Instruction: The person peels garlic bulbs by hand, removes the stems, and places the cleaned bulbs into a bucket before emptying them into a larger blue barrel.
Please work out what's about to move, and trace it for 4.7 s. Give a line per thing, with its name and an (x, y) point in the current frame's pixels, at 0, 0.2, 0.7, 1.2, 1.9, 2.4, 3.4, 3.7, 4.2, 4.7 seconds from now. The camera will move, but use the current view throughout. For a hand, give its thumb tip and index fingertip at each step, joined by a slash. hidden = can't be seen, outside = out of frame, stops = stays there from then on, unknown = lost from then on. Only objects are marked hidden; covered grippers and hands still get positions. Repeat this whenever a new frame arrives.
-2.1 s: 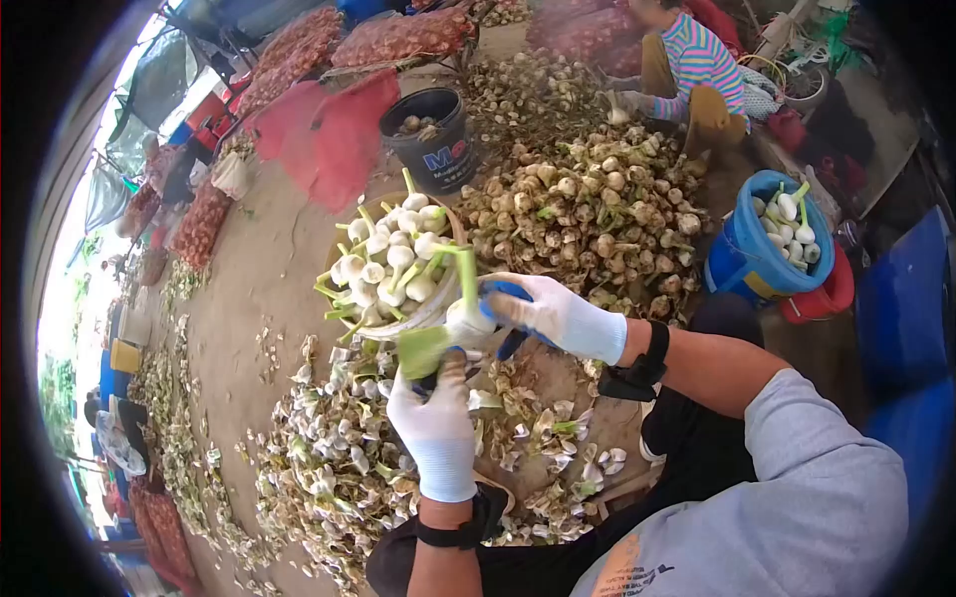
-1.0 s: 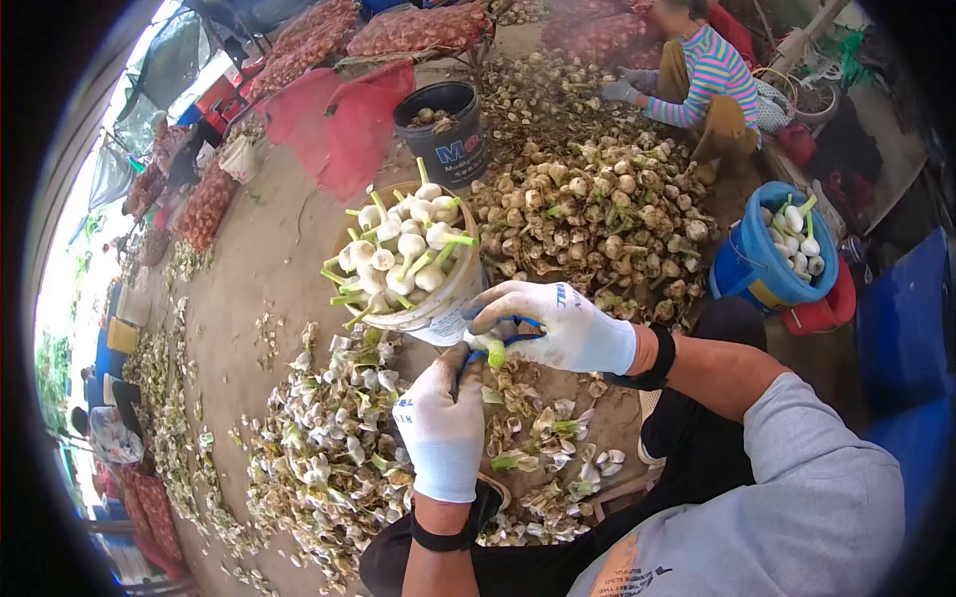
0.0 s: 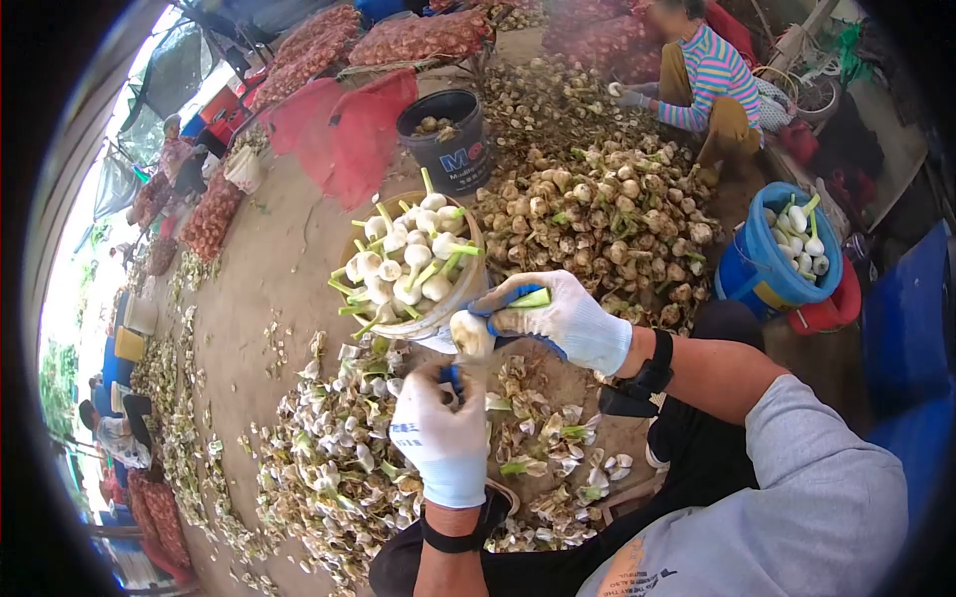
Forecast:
garlic bulb with green stem: (471, 331) (485, 336) (459, 365) (403, 280) hidden hidden hidden hidden hidden hidden
garlic bulb with green stem: hidden hidden hidden hidden hidden hidden (508, 326) (506, 316) (494, 339) (499, 327)
small blue knife: (453, 381) (366, 385) (421, 399) (471, 410) (516, 425) (503, 417) (516, 376) hidden hidden hidden
left hand: (466, 380)/(449, 368) (383, 373)/(375, 379) (459, 377)/(445, 395) (474, 415)/(467, 411) (512, 436)/(490, 444) (502, 425)/(485, 415) (523, 373)/(507, 374) (515, 366)/(503, 372) (438, 337)/(452, 332) (479, 354)/(468, 340)
right hand: (492, 321)/(481, 307) (507, 320)/(495, 305) (482, 361)/(467, 347) (408, 270)/(408, 254) (556, 271)/(564, 266) (532, 394)/(533, 382) (516, 363)/(491, 297) (517, 358)/(492, 288) (512, 373)/(481, 309) (519, 295)/(483, 320)

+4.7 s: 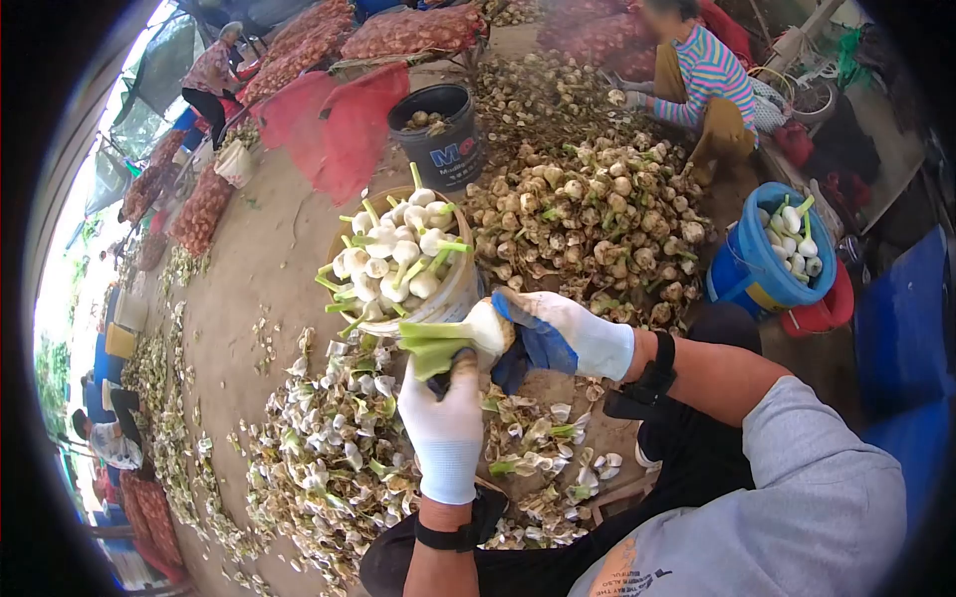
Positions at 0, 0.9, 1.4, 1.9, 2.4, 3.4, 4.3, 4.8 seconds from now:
garlic bulb with green stem: (487, 327) (499, 298) (486, 337) (486, 348) (469, 339) (448, 353) hidden hidden
small blue knife: hidden hidden (476, 369) (458, 379) (456, 382) (454, 422) (473, 411) (492, 407)
left hand: (465, 355)/(455, 341) (418, 359)/(413, 351) (473, 373)/(450, 348) (467, 381)/(459, 363) (462, 382)/(447, 369) (455, 427)/(437, 411) (465, 420)/(448, 410) (490, 410)/(473, 398)
right hand: (507, 295)/(470, 320) (509, 270)/(484, 267) (491, 360)/(472, 312) (490, 373)/(474, 333) (480, 317)/(471, 318) (463, 338)/(449, 318) (573, 250)/(582, 245) (582, 392)/(568, 381)

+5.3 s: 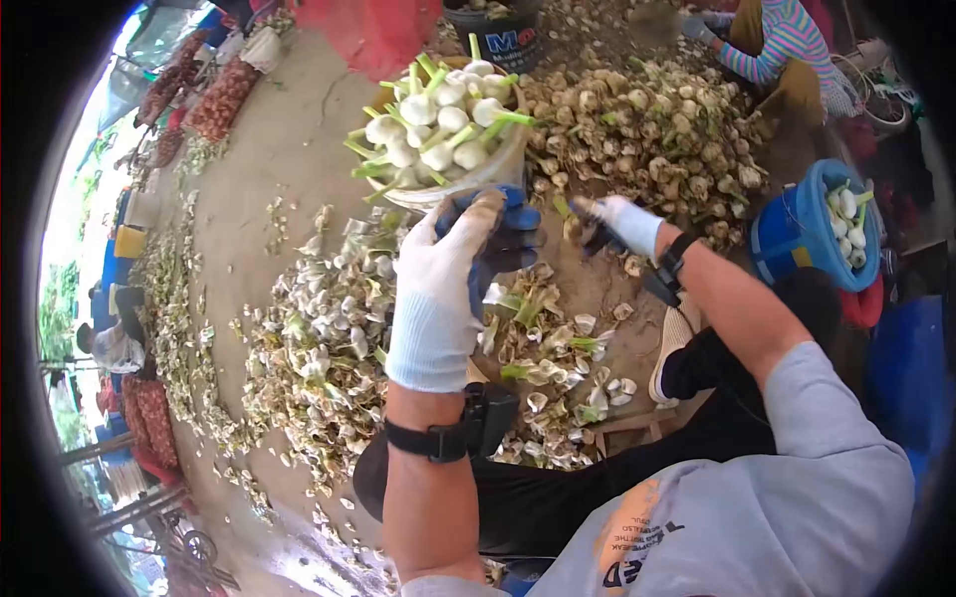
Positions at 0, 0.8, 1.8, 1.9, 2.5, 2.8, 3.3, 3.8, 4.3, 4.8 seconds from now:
garlic bulb with green stem: (580, 221) (608, 191) (570, 201) (569, 201) (562, 201) (557, 197) (570, 191) (607, 166) (573, 217) (567, 255)
small blue knife: (554, 283) (592, 251) hidden hidden hidden hidden hidden hidden (534, 248) (502, 247)
left hand: (484, 197)/(503, 193) (587, 253)/(585, 240) (535, 202)/(530, 200) (538, 209)/(533, 199) (510, 217)/(497, 189) (500, 212)/(489, 185) (516, 219)/(501, 190) (505, 255)/(492, 226) (544, 252)/(527, 224) (514, 254)/(504, 251)
right hand: (573, 204)/(584, 228) (606, 250)/(573, 154) (572, 253)/(549, 168) (573, 249)/(549, 172) (595, 157)/(556, 202) (576, 203)/(542, 194) (574, 182)/(555, 169) (622, 152)/(588, 126) (575, 250)/(540, 175) (570, 256)/(554, 219)

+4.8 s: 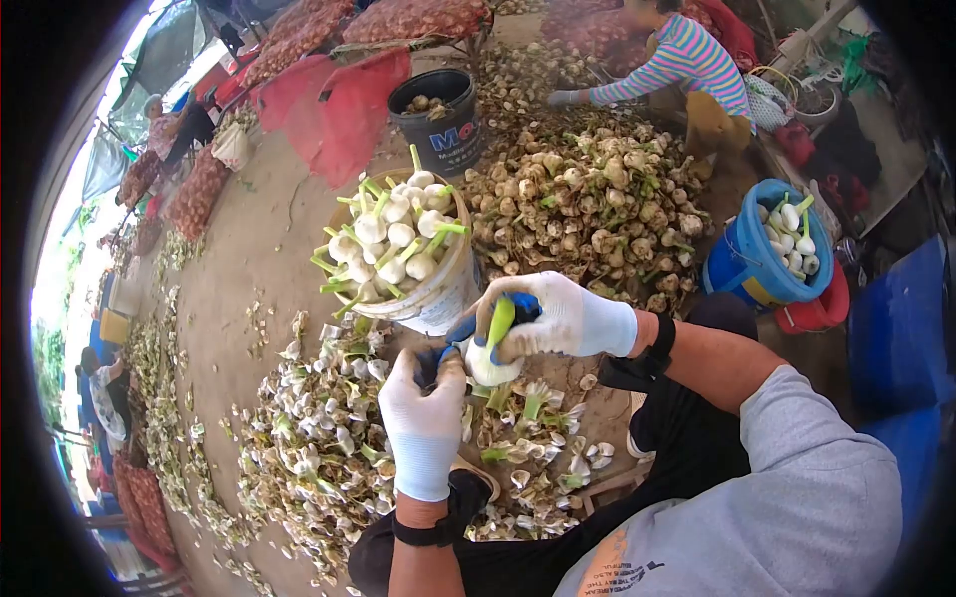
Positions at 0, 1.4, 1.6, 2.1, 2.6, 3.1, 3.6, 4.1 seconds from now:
garlic bulb with green stem: (493, 358) (460, 329) (453, 300) (405, 264) (379, 153) hidden hidden hidden
small blue knife: (445, 355) (437, 362) (536, 437) hidden hidden hidden hidden (506, 404)
left hand: (455, 360)/(448, 358) (443, 377)/(434, 357) (535, 445)/(527, 434) (497, 452)/(472, 450) (466, 450)/(448, 439) (480, 428)/(466, 417) (509, 413)/(490, 407) (503, 412)/(482, 405)
right hand: (494, 359)/(480, 329) (474, 293)/(450, 290) (469, 264)/(441, 269) (412, 231)/(404, 223) (371, 141)/(382, 128) (437, 117)/(440, 111) (603, 306)/(609, 304) (566, 367)/(562, 360)

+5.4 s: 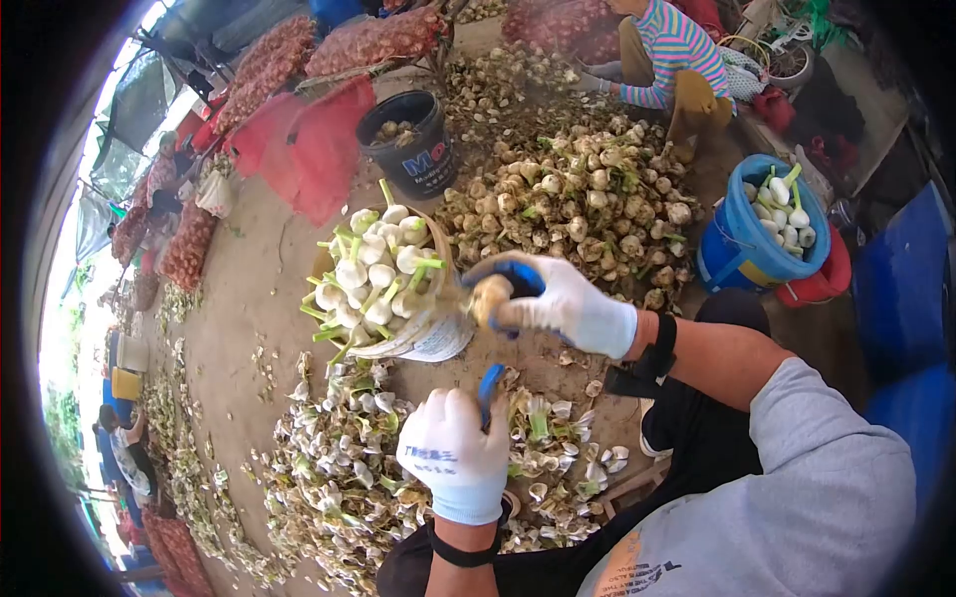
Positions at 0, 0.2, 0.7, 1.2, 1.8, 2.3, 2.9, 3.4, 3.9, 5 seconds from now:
garlic bulb with green stem: (488, 301) (481, 331) (466, 365) (466, 346) (482, 351) (476, 350) (459, 389) (450, 362) (432, 322) hidden
small blue knife: (488, 390) hidden hidden hidden hidden hidden (420, 416) (331, 429) hidden hidden
left hand: (488, 399)/(472, 415) (431, 364)/(441, 373) (441, 391)/(438, 376) (446, 387)/(433, 366) (475, 385)/(461, 372) (461, 425)/(448, 398) (435, 412)/(431, 402) (347, 417)/(351, 411) (457, 454)/(438, 454) (466, 454)/(449, 449)
right hand: (489, 318)/(470, 282) (487, 361)/(460, 305) (473, 396)/(444, 344) (466, 369)/(447, 330) (466, 350)/(463, 338) (474, 334)/(455, 327) (454, 386)/(431, 372) (479, 357)/(464, 347) (442, 313)/(429, 296) (423, 176)/(430, 171)

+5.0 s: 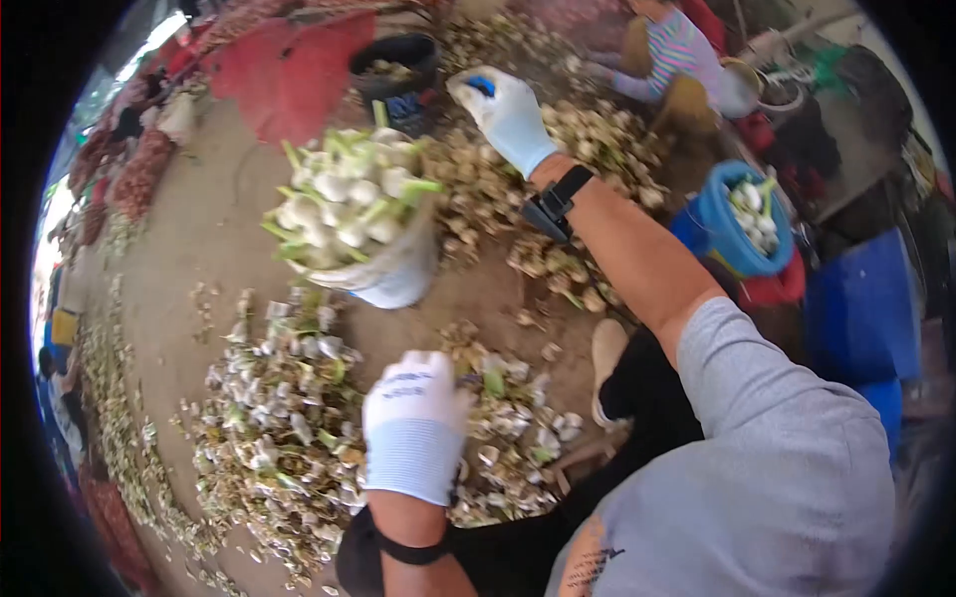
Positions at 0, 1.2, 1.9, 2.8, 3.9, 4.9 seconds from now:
left hand: (458, 389)/(438, 383) (539, 325)/(520, 306) (497, 312)/(491, 317) (461, 295)/(459, 293) (454, 300)/(446, 284) (451, 332)/(427, 299)
right hand: (456, 85)/(459, 86) (472, 249)/(456, 246) (500, 291)/(487, 232) (488, 307)/(475, 248) (498, 281)/(471, 278) (505, 286)/(482, 248)

